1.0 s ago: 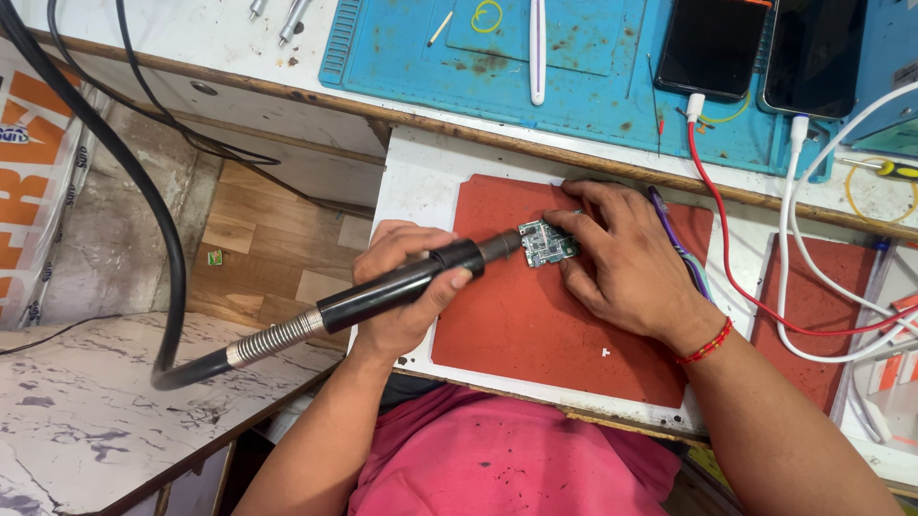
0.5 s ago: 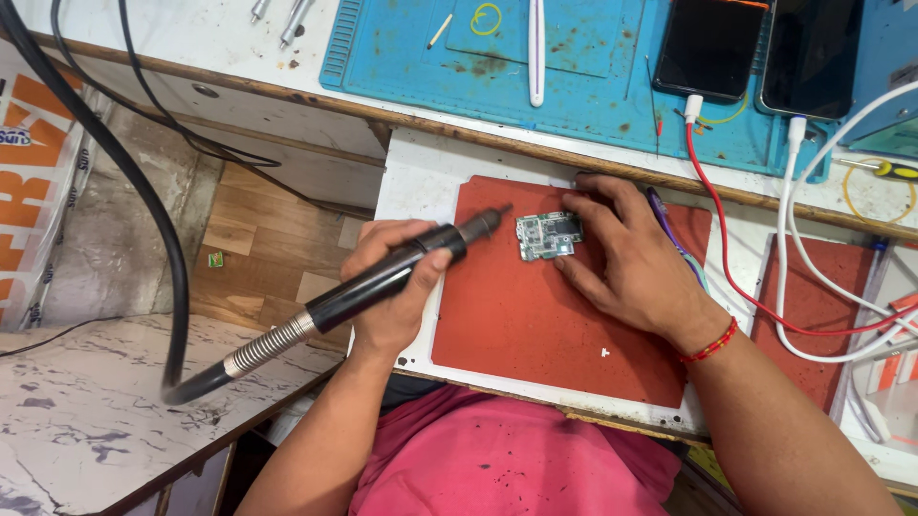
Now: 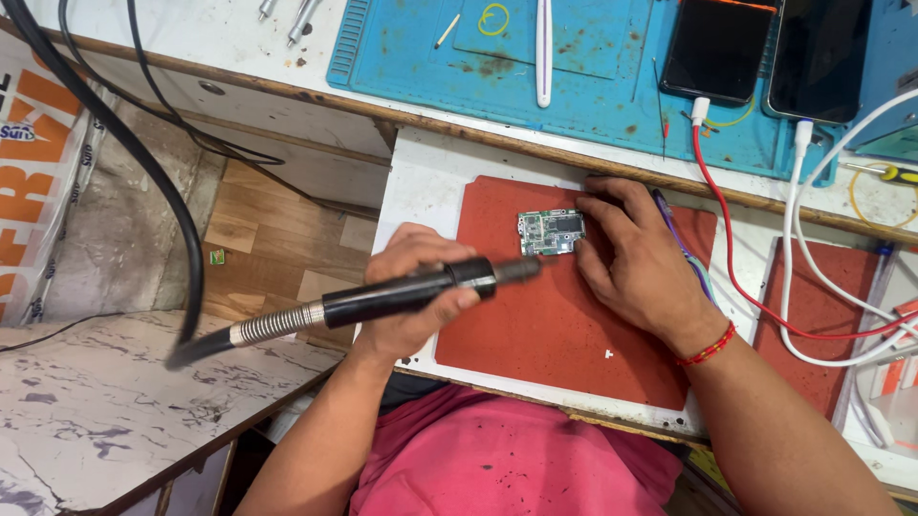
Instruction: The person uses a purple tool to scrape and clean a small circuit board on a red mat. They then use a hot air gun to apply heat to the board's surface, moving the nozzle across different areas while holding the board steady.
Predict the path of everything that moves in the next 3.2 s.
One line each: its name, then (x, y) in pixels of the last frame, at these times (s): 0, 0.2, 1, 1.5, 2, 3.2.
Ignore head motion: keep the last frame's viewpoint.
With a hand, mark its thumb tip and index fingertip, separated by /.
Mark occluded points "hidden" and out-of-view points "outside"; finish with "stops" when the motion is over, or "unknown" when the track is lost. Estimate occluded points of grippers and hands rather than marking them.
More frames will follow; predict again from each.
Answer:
left hand: (476, 290)/(460, 256) (478, 291)/(461, 254) (475, 271)/(457, 241) (475, 275)/(458, 247) stops

